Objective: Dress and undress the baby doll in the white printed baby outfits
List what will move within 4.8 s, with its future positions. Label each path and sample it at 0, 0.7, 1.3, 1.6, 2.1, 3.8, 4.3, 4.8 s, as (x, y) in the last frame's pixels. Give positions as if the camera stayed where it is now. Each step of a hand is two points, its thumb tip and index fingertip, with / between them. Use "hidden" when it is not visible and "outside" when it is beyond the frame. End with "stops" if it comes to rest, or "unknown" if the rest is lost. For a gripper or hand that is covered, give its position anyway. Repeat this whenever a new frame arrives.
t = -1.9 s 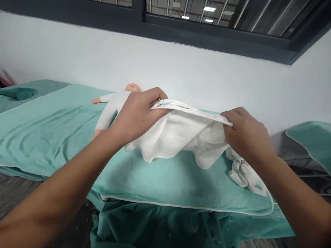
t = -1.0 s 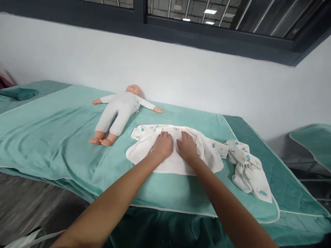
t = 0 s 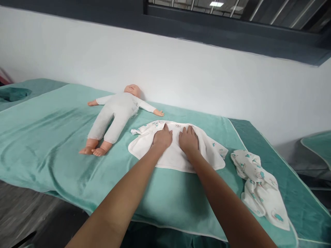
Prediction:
white printed baby shirt: (177, 147) (176, 148) (173, 146) (176, 146) (174, 148) (170, 147) stops
baby doll: (120, 109) (120, 109) (120, 109) (120, 109) (120, 109) (120, 109) (125, 108) (182, 135)
left hand: (171, 130)/(165, 124) (152, 157)/(155, 148) (137, 131)/(137, 122) (137, 136)/(141, 132) (141, 138)/(145, 136) (109, 116)/(108, 109) (112, 105)/(117, 110) (177, 141)/(176, 136)
right hand: (181, 132)/(185, 127) (189, 167)/(188, 166) (168, 147)/(169, 139) (162, 155)/(166, 144) (217, 146)/(225, 143) (141, 100)/(146, 96) (128, 88)/(134, 91) (187, 108)/(193, 106)

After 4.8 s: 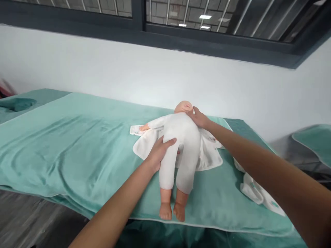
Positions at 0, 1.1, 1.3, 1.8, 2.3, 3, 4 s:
white printed baby shirt: (204, 153) (163, 150) (162, 150) (161, 150) (162, 149) (195, 151) (185, 144)
baby doll: (181, 134) (187, 148) (185, 147) (184, 147) (186, 143) (174, 138) (172, 149)
left hand: (177, 138)/(177, 135) (155, 132)/(153, 128) (149, 129)/(150, 129) (163, 127)/(161, 129) (164, 127)/(162, 130) (169, 118)/(167, 121) (201, 132)/(203, 129)
right hand: (184, 110)/(189, 109) (163, 126)/(164, 123) (159, 131)/(162, 128) (162, 128)/(161, 127) (207, 128)/(206, 131) (189, 132)/(188, 126) (222, 126)/(221, 125)

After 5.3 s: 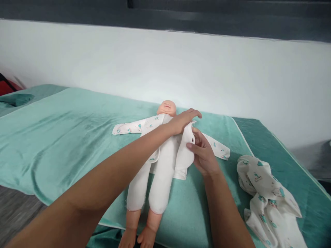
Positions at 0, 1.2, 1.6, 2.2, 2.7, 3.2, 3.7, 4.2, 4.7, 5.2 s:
white printed baby shirt: (173, 143) (164, 141) (164, 141) (164, 141) (167, 132) (167, 130) (166, 132) (168, 132) (167, 128) (182, 134)
baby doll: (159, 152) (160, 155) (160, 155) (160, 155) (163, 144) (162, 142) (159, 148) stops
left hand: (192, 129)/(198, 122) (136, 144)/(138, 141) (122, 130)/(118, 124) (132, 139)/(125, 128) (153, 134)/(150, 122) (146, 142)/(146, 126) (144, 151)/(141, 136) (140, 153)/(140, 146) (142, 138)/(145, 141) (138, 138)/(134, 130)
right hand: (185, 141)/(186, 126) (194, 170)/(194, 166) (206, 147)/(206, 144) (182, 140)/(180, 137) (183, 131)/(183, 126) (183, 133)/(187, 129) (185, 163)/(196, 151) (203, 183)/(208, 172) (171, 161)/(171, 149) (216, 163)/(222, 157)

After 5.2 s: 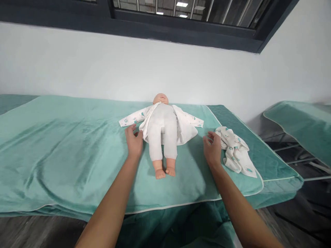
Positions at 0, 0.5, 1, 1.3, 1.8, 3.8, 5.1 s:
white printed baby pants: (235, 150) (230, 145) (196, 140) (184, 149) (146, 145) (167, 166) (161, 183)
left hand: (140, 131)/(135, 125) (139, 131)/(139, 128) (169, 144)/(160, 123) (160, 170)/(162, 132) (136, 135)/(141, 123) (163, 125)/(164, 118) (171, 161)/(171, 157)
right hand: (203, 134)/(206, 130) (229, 148)/(230, 146) (207, 129)/(201, 125) (191, 128)/(184, 121) (176, 138)/(172, 123) (167, 136)/(167, 140) (175, 162)/(170, 160)

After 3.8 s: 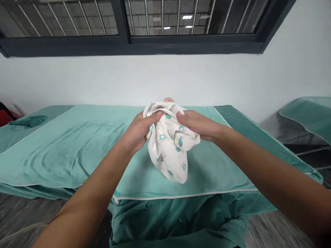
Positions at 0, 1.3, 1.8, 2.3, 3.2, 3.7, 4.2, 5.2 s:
white printed baby pants: (170, 139) (168, 167) (178, 169) (175, 146) (166, 145) (163, 148) (167, 149) (167, 151)
left hand: (167, 113)/(168, 111) (177, 150)/(177, 148) (183, 153)/(183, 153) (179, 134)/(181, 131) (174, 129)/(171, 131) (166, 126)/(162, 129) (171, 140)/(172, 135) (169, 138)/(169, 138)
right hand: (169, 118)/(170, 125) (180, 151)/(177, 151) (187, 154)/(182, 152) unknown

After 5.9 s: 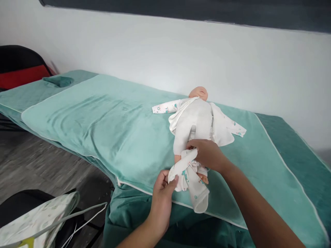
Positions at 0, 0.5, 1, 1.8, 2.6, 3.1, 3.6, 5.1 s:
white printed baby pants: (190, 176) (187, 173) (185, 160) (184, 148) (182, 150) (187, 151) (187, 152) (189, 142)
left hand: (180, 173)/(180, 176) (176, 158)/(175, 164) (175, 133)/(173, 139) (175, 147)/(173, 155) (173, 132)/(171, 138) (175, 115)/(172, 111) (156, 113)/(154, 114) (178, 115)/(175, 116)
right hand: (190, 151)/(189, 153) (194, 157)/(189, 156) (190, 145)/(194, 146) (191, 135)/(193, 138) (188, 141)/(189, 139) (205, 138)/(205, 140) (205, 146)/(208, 148) (210, 123)/(211, 127)

